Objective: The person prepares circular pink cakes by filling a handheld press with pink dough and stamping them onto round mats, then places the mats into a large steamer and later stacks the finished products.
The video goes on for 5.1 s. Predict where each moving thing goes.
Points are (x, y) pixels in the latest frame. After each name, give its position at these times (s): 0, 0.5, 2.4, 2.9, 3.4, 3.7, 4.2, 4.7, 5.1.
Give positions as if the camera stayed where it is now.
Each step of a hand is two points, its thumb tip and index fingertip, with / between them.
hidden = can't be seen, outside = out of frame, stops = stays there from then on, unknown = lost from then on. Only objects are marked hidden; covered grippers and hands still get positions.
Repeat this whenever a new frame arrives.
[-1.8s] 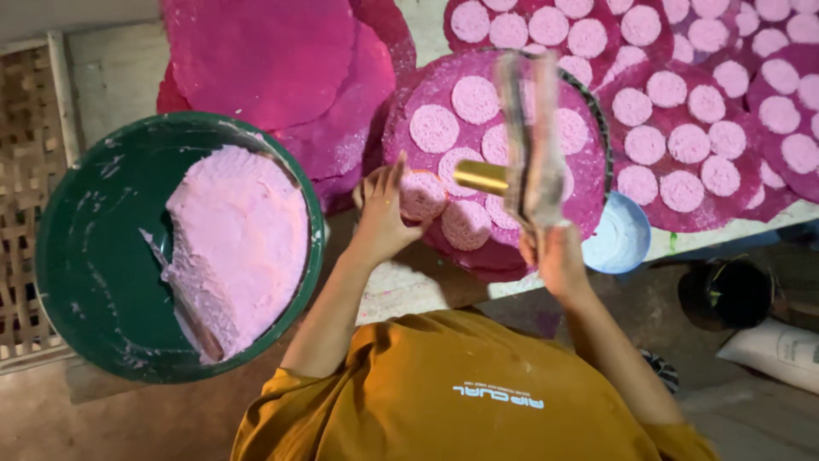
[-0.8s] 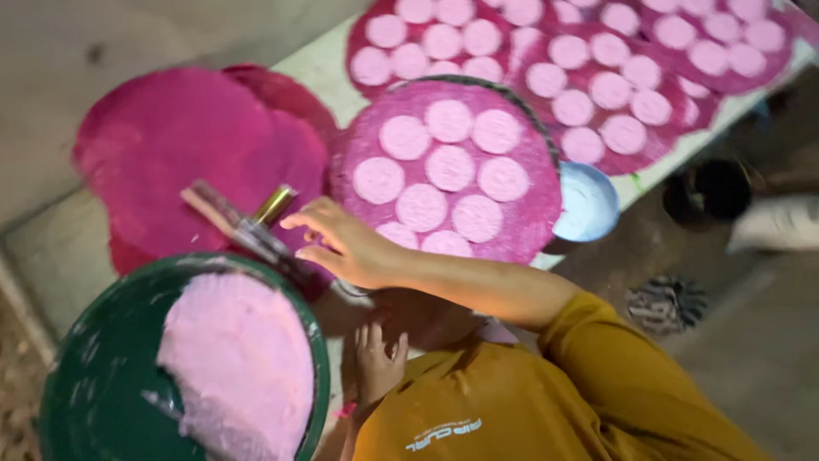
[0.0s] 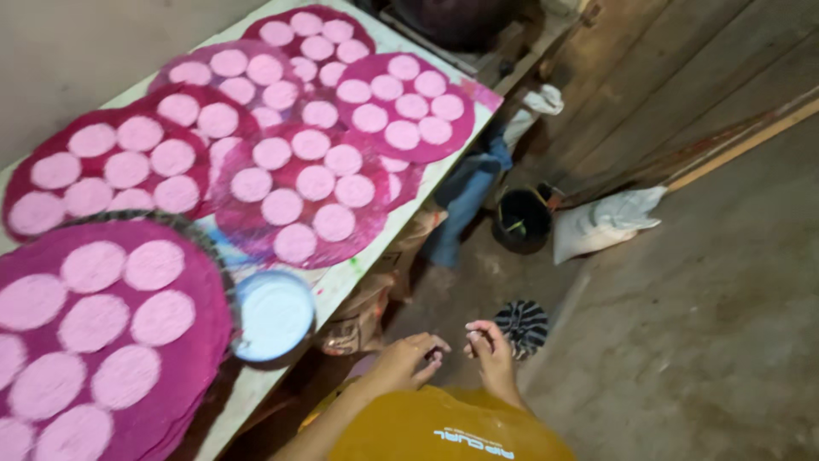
dark woven steamer basket with string handles: hidden hidden (493, 23) (493, 23) (493, 23) (493, 23) (493, 23) (492, 8) (500, 7)
left hand: (438, 364)/(444, 351) (461, 234)/(465, 222) (542, 37)/(534, 29) (544, 46)/(534, 40) (538, 27)/(527, 23) outside outside outside outside
right hand: (474, 337)/(471, 329) (479, 229)/(474, 228) unknown

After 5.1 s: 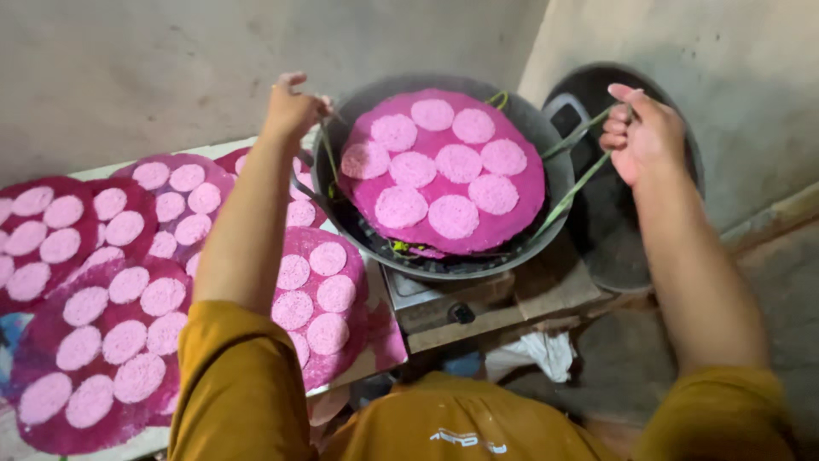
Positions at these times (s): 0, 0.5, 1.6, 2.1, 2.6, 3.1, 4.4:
round pink mat with cakes: (442, 170) (442, 171) (466, 104) (466, 104) (466, 104) (466, 104) (234, 178)
dark woven steamer basket with string handles: (438, 261) (447, 257) (462, 183) (462, 183) (462, 217) (452, 236) (308, 299)
left hand: (322, 101)/(301, 74) (262, 204)/(254, 174) (314, 264)/(292, 238) (329, 182)/(304, 160) (312, 98)/(313, 109) (301, 98)/(305, 109) unknown
right hand: (630, 97)/(617, 97) (641, 125)/(631, 124) (592, 299)/(611, 295) (607, 277)/(619, 275) (634, 238)/(597, 238) (645, 152)/(640, 152) (325, 53)/(323, 73)

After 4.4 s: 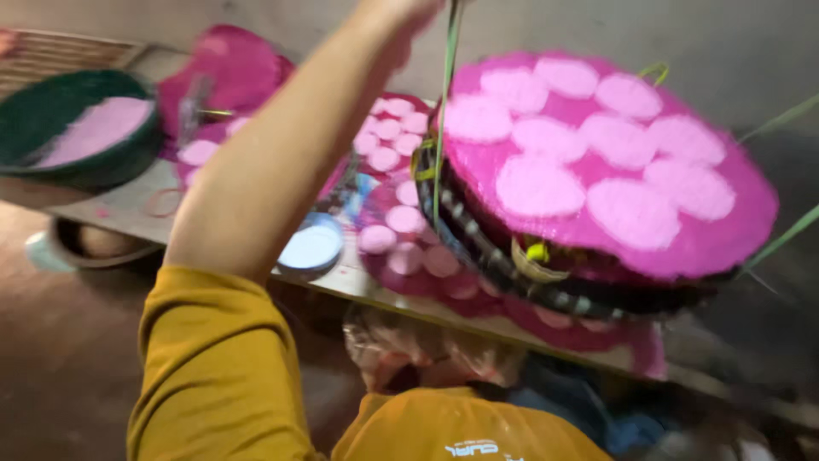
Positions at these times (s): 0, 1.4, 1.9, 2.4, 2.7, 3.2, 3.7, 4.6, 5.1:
round pink mat with cakes: (604, 160) outside outside outside outside outside outside outside outside
dark woven steamer basket with string handles: (576, 292) outside outside outside outside outside outside stops
small tan cup: (539, 260) (57, 65) hidden hidden hidden hidden hidden hidden hidden

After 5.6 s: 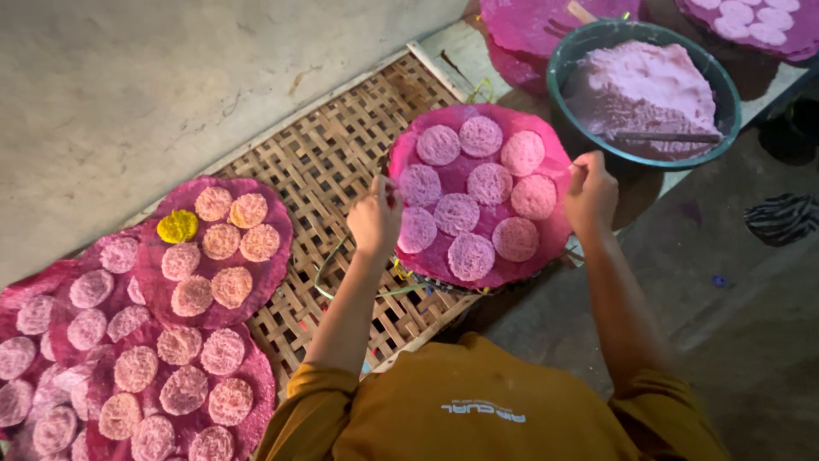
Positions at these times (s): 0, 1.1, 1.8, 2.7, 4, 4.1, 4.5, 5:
round pink mat with cakes: (480, 195) (266, 211) stops
round pink mat with cakes: hidden (486, 215) (486, 215) (433, 270) (245, 351) stops
dark woven tray with yellow ties: hidden hidden hidden (533, 305) (533, 305) (464, 209) (557, 129) (657, 64)
left hand: (393, 191)/(390, 191) (176, 280)/(180, 281) (403, 241)/(392, 224) (338, 307)/(340, 281) (362, 238)/(352, 223) (366, 225)/(356, 214) (432, 192)/(428, 178) (414, 255)/(404, 240)
right hand: (574, 164)/(579, 164) (460, 183)/(457, 172) (582, 162)/(592, 153) (501, 194)/(508, 192) (565, 206)/(569, 203) (557, 199)/(564, 198) (684, 142)/(680, 138) (690, 110)/(731, 95)

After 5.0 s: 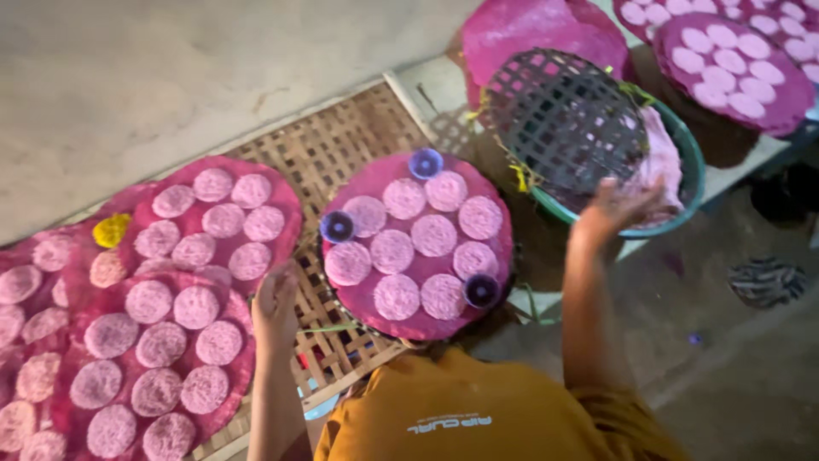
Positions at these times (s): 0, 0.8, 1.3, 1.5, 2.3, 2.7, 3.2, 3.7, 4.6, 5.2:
round pink mat with cakes: (416, 246) (416, 246) (416, 246) (416, 246) (416, 246) (416, 246) (415, 239) (336, 248) (219, 337) (219, 337)
dark woven tray with yellow ties: (566, 124) (538, 120) stops
dark woven tray with green string: hidden hidden hidden hidden hidden hidden hidden (407, 338) (407, 338) (430, 245)
small blue cup: (426, 164) (306, 226) (300, 223) (300, 223) (454, 247) (548, 222) stops
small blue cup: (337, 227) (337, 227) (337, 227) (337, 227) (449, 253) (547, 225) stops
small blue cup: (481, 291) (481, 291) (448, 263) (467, 275) (457, 246) (548, 221) stops
left hand: (296, 276)/(293, 261) (188, 311)/(192, 295) (230, 286)/(232, 271) (281, 228)/(278, 216) (435, 238)/(434, 226) (315, 212)/(301, 203) (329, 241)/(321, 238) (191, 274)/(190, 272) (241, 309)/(245, 295) (320, 258)/(324, 257)
right hand: (587, 171)/(623, 161) (306, 237)/(294, 200) (407, 274)/(431, 240) (434, 280)/(459, 253) (443, 260)/(464, 219) (519, 241)/(542, 217) (497, 199)/(501, 199) (397, 218)/(398, 218) (443, 290)/(460, 273) (518, 249)/(516, 237)

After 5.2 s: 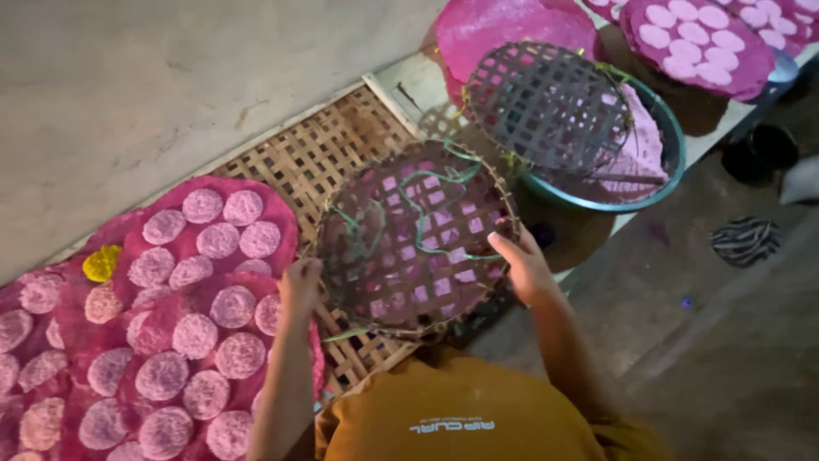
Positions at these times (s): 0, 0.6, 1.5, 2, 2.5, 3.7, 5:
dark woven tray with green string: (416, 237) (545, 94) (530, 100) stops
small magenta cup: hidden (473, 158) (445, 257) (454, 286) (537, 250) (522, 243) (477, 259)
small tan cup: hidden (343, 177) (414, 298) (439, 286) hidden hidden hidden
small tan cup: (425, 324) (425, 324) (430, 319) (445, 303) hidden hidden hidden
left hand: (309, 260)/(313, 258) (328, 220)/(321, 213) (409, 307)/(424, 275) (440, 310)/(436, 264) (371, 264)/(357, 239) (331, 215)/(326, 208) (64, 310)/(32, 306)
right hand: (500, 234)/(498, 222) (635, 130)/(664, 126) (433, 273)/(446, 221) (443, 297)/(462, 250) (516, 249)/(565, 219) (508, 246)/(521, 231) (294, 162)/(294, 134)

